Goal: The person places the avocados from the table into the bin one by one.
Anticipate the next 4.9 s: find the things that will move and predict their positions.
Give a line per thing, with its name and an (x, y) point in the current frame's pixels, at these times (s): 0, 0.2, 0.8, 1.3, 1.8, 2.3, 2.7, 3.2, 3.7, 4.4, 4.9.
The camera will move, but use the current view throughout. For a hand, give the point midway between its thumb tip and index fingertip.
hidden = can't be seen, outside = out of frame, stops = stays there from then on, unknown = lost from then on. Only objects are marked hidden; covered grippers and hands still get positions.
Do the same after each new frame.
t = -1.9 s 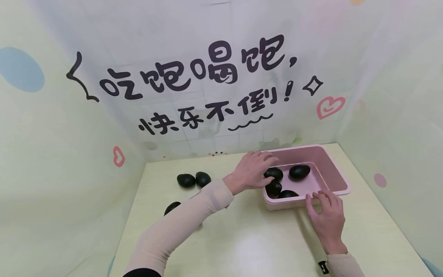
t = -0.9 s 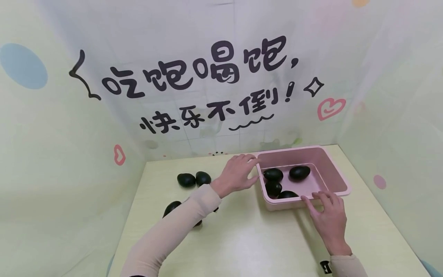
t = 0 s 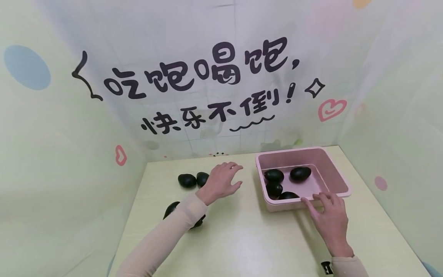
left hand: (236, 174) (234, 175) (227, 177) (215, 183) (209, 186) (204, 188) (197, 189) (187, 193) (179, 197) (174, 202) (172, 206)

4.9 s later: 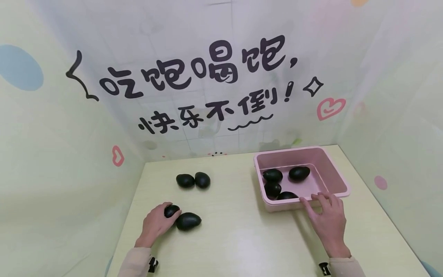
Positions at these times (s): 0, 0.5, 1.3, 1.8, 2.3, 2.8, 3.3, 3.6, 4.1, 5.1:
dark avocado: (170, 212) (168, 210) (174, 200) (181, 190) (189, 184) (198, 180) (206, 176) (212, 175) (222, 176) (241, 179)
left hand: (170, 207) (169, 205) (174, 194) (182, 186) (191, 180) (198, 175) (207, 172) (213, 171) (223, 173) (242, 178)

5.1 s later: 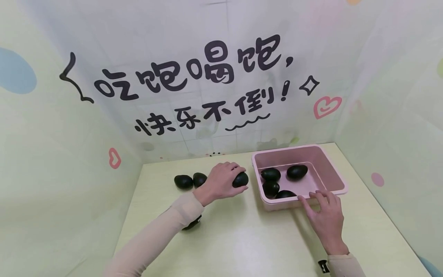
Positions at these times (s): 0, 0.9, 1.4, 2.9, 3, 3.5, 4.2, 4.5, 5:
dark avocado: (239, 180) (256, 173) (267, 170) (269, 174) stops
left hand: (240, 179) (257, 172) (267, 169) (255, 164) (253, 164) (243, 168) (229, 171) (223, 172) (213, 173)

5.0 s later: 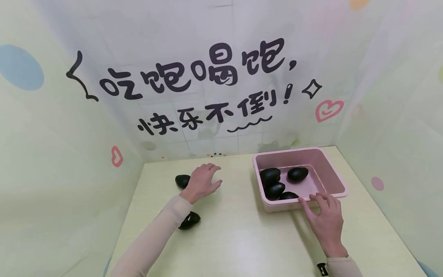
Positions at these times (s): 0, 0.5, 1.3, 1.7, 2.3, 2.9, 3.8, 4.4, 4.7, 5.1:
dark avocado: (184, 182) (184, 182) (184, 182) (185, 182) (185, 183) (184, 182) (182, 181) (186, 178) (187, 178) (192, 176)
left hand: (214, 174) (203, 177) (190, 178) (184, 180) (181, 181) (181, 180) (179, 179) (183, 177) (185, 177) (190, 176)

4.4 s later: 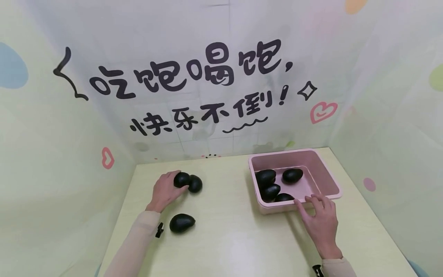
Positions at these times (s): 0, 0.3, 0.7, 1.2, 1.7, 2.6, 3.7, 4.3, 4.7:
dark avocado: (181, 180) (182, 180) (187, 178) (193, 178) (197, 178) (208, 177) (219, 177) (224, 177) (233, 177)
left hand: (177, 179) (180, 178) (185, 177) (190, 177) (194, 176) (204, 176) (216, 177) (221, 176) (230, 177)

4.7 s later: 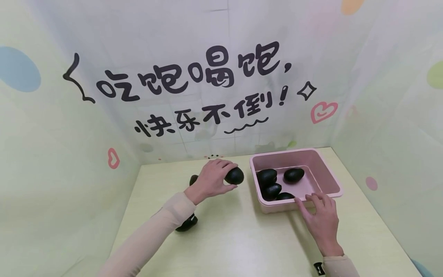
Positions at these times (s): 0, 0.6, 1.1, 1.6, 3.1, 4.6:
dark avocado: (233, 176) (244, 175) (253, 178) (259, 180) (282, 184) (298, 188)
left hand: (230, 176) (241, 175) (250, 178) (254, 179) (272, 166) (243, 172)

